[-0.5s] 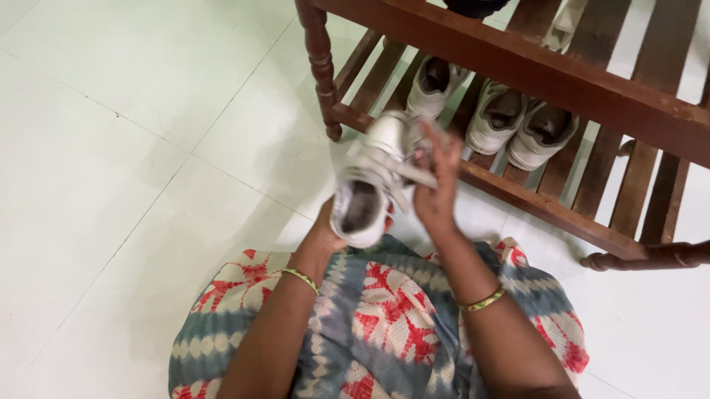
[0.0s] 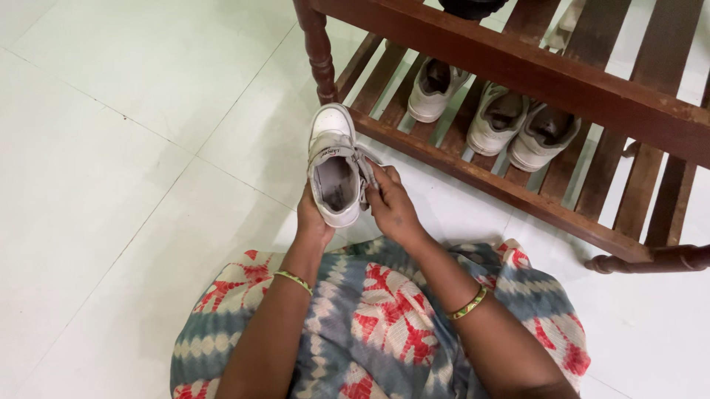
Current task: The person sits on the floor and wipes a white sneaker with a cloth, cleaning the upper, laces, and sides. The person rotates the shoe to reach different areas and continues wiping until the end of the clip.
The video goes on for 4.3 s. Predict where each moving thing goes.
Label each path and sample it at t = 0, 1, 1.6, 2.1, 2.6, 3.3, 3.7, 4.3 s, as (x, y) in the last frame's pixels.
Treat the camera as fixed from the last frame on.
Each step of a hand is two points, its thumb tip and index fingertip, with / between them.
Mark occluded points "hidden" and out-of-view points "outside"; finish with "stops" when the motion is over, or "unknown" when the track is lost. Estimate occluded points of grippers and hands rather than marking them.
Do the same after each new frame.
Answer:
white sneaker: (334, 166) (306, 157) (316, 181) (383, 219) (375, 209) (344, 196) (331, 188) (339, 190)
grey cloth: (367, 172) (348, 187) (348, 193) (394, 152) (387, 167) (378, 173) (367, 184) (371, 183)
left hand: (312, 175)/(330, 165) (293, 176)/(313, 165) (277, 174)/(313, 159) (364, 185)/(395, 185) (337, 175)/(381, 177) (309, 175)/(354, 170) (290, 178)/(331, 166) (311, 169)/(345, 159)
right hand: (370, 187)/(365, 160) (344, 203)/(348, 169) (353, 217)/(341, 183) (402, 168)/(394, 143) (383, 179)/(378, 148) (376, 188)/(366, 154) (363, 192)/(355, 175) (374, 196)/(365, 168)

